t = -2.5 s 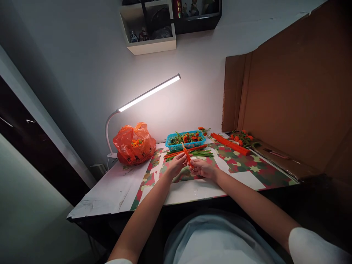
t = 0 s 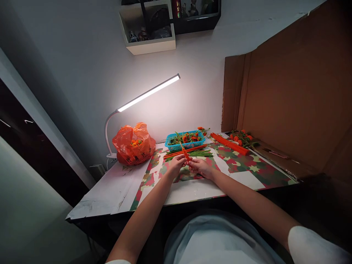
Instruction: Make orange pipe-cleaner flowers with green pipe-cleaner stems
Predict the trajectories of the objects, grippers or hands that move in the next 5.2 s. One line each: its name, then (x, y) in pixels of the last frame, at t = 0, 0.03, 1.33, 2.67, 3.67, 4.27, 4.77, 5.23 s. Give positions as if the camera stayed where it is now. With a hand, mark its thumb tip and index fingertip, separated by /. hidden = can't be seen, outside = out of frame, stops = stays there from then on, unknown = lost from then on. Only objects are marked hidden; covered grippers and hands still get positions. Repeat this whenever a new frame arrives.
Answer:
orange coiled pipe cleaner: (186, 155) (186, 155) (186, 159) (188, 165) (189, 165) (195, 152) (193, 154) (192, 157)
thin wooden stick: (184, 151) (184, 151) (183, 153) (185, 155) (186, 154) (202, 149) (199, 153) (200, 154)

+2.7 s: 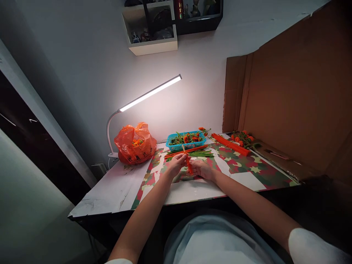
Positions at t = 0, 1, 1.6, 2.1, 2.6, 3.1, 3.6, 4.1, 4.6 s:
orange coiled pipe cleaner: (189, 165) (190, 165) (196, 152) (194, 154) (193, 157) (192, 157) (193, 159) (192, 161) (192, 154)
thin wooden stick: (186, 155) (187, 154) (203, 149) (200, 153) (201, 155) (199, 155) (199, 155) stops
left hand: (187, 154)/(188, 156) (188, 155)/(190, 158) (190, 157)/(188, 157) (187, 155)/(186, 155) (191, 159)/(189, 159) (189, 160)/(189, 163) (191, 162)/(190, 167) (193, 162)/(191, 169) (184, 153)/(184, 154)

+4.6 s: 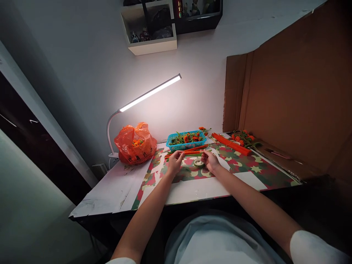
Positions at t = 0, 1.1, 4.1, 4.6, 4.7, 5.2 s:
orange coiled pipe cleaner: (193, 154) (179, 155) hidden hidden hidden (169, 152)
thin wooden stick: (198, 153) (190, 160) hidden hidden hidden hidden
right hand: (202, 147)/(200, 151) (190, 161)/(190, 163) (191, 158)/(190, 160) stops

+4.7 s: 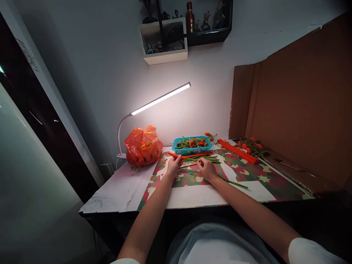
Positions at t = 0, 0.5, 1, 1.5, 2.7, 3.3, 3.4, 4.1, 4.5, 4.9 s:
orange coiled pipe cleaner: hidden (175, 156) (184, 158) (184, 158) (178, 156) (193, 167) (195, 168) (195, 156) (195, 164) (195, 163)
green pipe-cleaner stem: (219, 177) (218, 176) (216, 177) (201, 168) (188, 161) (190, 155) (198, 154) (197, 159) stops
right hand: (198, 162)/(197, 165) (197, 162)/(197, 166) (195, 164)/(194, 166) (195, 164)/(194, 167) (195, 160)/(195, 160) (197, 157)/(197, 159) (196, 159)/(197, 159) (203, 153)/(201, 154) (205, 156)/(199, 152) (206, 160)/(200, 155)

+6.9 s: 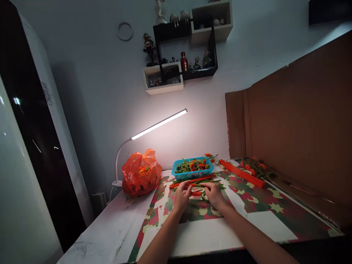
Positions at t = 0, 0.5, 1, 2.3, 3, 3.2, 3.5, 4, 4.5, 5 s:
orange coiled pipe cleaner: (196, 193) (195, 192) (196, 190) (192, 189) (196, 187) (196, 190) (198, 192) (198, 187) (198, 188) (197, 184)
left hand: (191, 186)/(192, 183) (192, 188)/(191, 185) (193, 188)/(193, 185) (191, 186)/(191, 184) (190, 187)/(193, 184) (192, 188)/(195, 186) (196, 192)/(198, 189) (195, 185)/(194, 184) (196, 189)/(195, 187) (194, 184)/(194, 184)

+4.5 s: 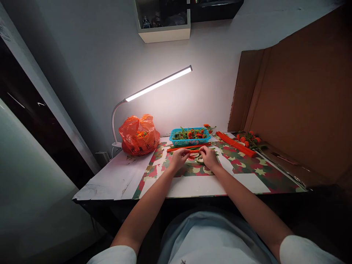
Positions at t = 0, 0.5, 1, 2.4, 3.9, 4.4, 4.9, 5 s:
orange coiled pipe cleaner: (193, 153) (193, 149) (192, 149) (191, 147) (186, 159) (189, 160) stops
green pipe-cleaner stem: (197, 150) (198, 151) (196, 152) (203, 146) (181, 170) (183, 170) (181, 169) (180, 169)
left hand: (191, 154)/(190, 152) (190, 150)/(189, 150) (188, 148)/(189, 149) (183, 146)/(184, 146) (190, 151)/(192, 154) (194, 153)/(195, 160) (194, 155)/(193, 162) (194, 156)/(192, 162)
right hand: (201, 151)/(199, 152) (200, 150)/(199, 152) (199, 149)/(198, 151) (203, 146)/(203, 145) (197, 150)/(202, 156) (193, 150)/(194, 156) (198, 144)/(201, 152) (200, 143)/(202, 151)

